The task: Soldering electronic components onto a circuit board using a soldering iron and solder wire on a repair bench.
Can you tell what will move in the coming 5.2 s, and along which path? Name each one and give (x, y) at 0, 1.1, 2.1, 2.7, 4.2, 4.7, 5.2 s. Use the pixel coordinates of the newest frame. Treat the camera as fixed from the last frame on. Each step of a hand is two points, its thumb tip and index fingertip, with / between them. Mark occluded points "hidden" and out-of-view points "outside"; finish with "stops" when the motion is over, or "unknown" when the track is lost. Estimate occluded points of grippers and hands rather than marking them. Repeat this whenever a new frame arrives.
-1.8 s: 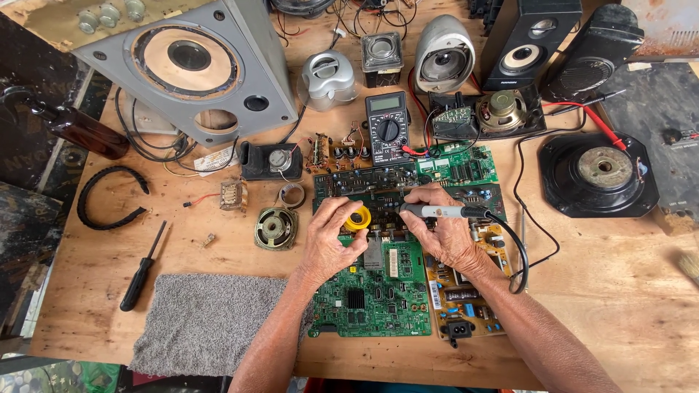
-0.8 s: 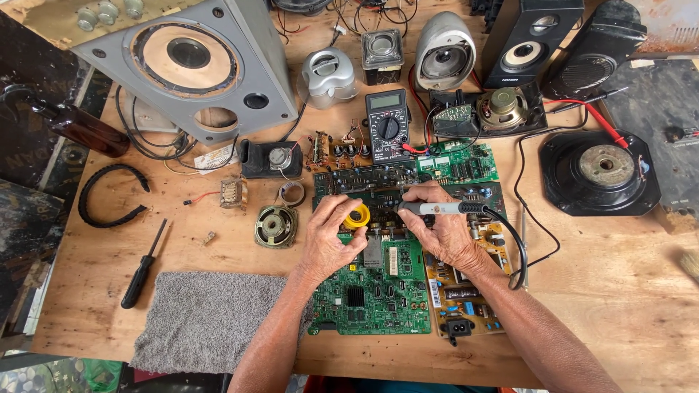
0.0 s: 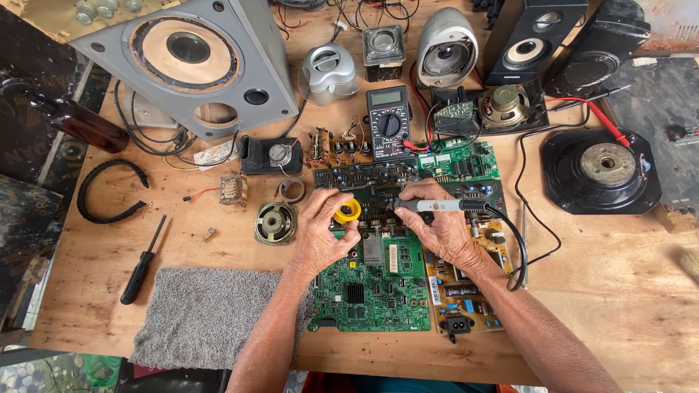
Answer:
yellow solder wire spool: (346, 211) (348, 211) (347, 211) (348, 212) (348, 220) (362, 236) (368, 239)
grey corded soldering iron: (438, 205) (435, 206) (436, 207) (436, 206) (466, 194) (457, 195) (445, 203)
left hand: (351, 222)/(351, 198) (352, 223)/(352, 198) (351, 223)/(353, 198) (351, 222)/(352, 197) (353, 232)/(359, 212) (369, 248)/(376, 227) (369, 254)/(380, 233)
right hand: (401, 206)/(404, 195) (398, 208)/(402, 197) (399, 207)/(402, 196) (399, 207)/(403, 196) (432, 196)/(437, 187) (422, 202)/(425, 189) (411, 211)/(413, 199)

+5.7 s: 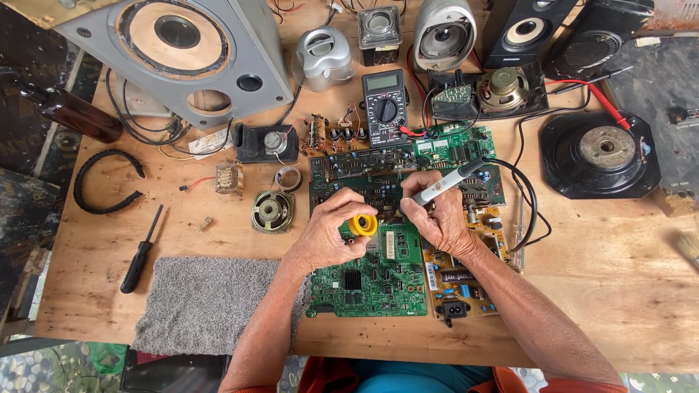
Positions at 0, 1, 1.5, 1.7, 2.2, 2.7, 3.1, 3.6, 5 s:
yellow solder wire spool: (363, 224) (338, 197) (323, 189) (328, 190) (331, 195) stops
grey corded soldering iron: (437, 189) (456, 174) (449, 176) (446, 177) (430, 184) stops
left hand: (364, 238)/(374, 217) (346, 207)/(332, 186) (334, 200)/(318, 180) (335, 203)/(321, 181) (337, 211)/(327, 184) (339, 211)/(330, 186) stops
right hand: (405, 196)/(406, 184) (419, 179)/(424, 170) (412, 175)/(415, 167) (408, 179)/(408, 172) (400, 185)/(399, 175) (398, 187)/(395, 176) (404, 190)/(397, 177) (410, 193)/(392, 180) (400, 187)/(394, 175)

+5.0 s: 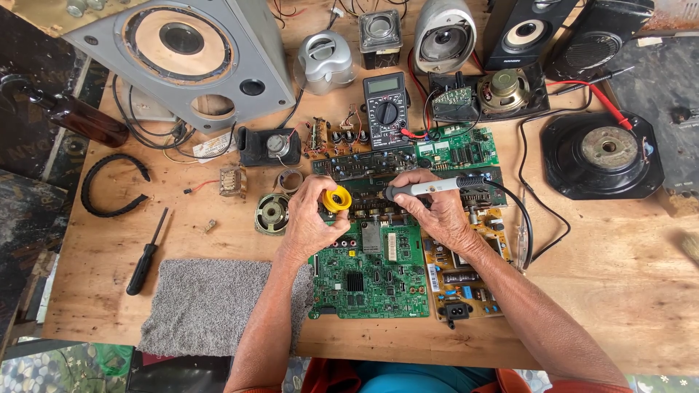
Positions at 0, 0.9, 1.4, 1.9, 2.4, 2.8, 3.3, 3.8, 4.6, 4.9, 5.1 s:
yellow solder wire spool: (336, 199) (336, 199) (337, 199) (344, 203) (344, 205) (349, 207) (353, 204) stops
grey corded soldering iron: (431, 187) (443, 181) (453, 177) (460, 171) (458, 172) (458, 171) (466, 168) (454, 172) stops
left hand: (341, 213)/(333, 191) (341, 213)/(333, 191) (342, 213)/(333, 189) (350, 217)/(340, 192) (351, 218)/(341, 194) (355, 220)/(346, 196) (360, 217)/(350, 194) stops
right hand: (401, 189)/(395, 178) (408, 186)/(409, 179) (417, 182)/(417, 181) (427, 174)/(426, 178) (424, 175)/(423, 178) (423, 178)/(423, 180) (432, 171)/(433, 174) (422, 174)/(423, 174) stops

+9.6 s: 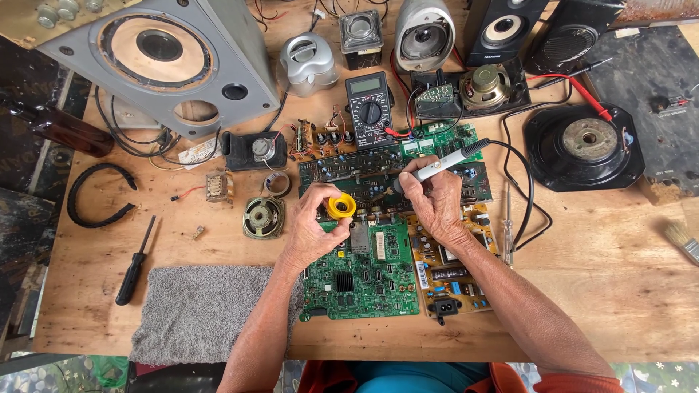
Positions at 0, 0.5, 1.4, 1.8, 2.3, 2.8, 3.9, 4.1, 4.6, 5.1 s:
left hand: (347, 218)/(338, 197) (347, 217)/(338, 197) (348, 219)/(341, 198) (349, 220)/(340, 198) (351, 220)/(344, 199) (350, 220)/(344, 202) stops

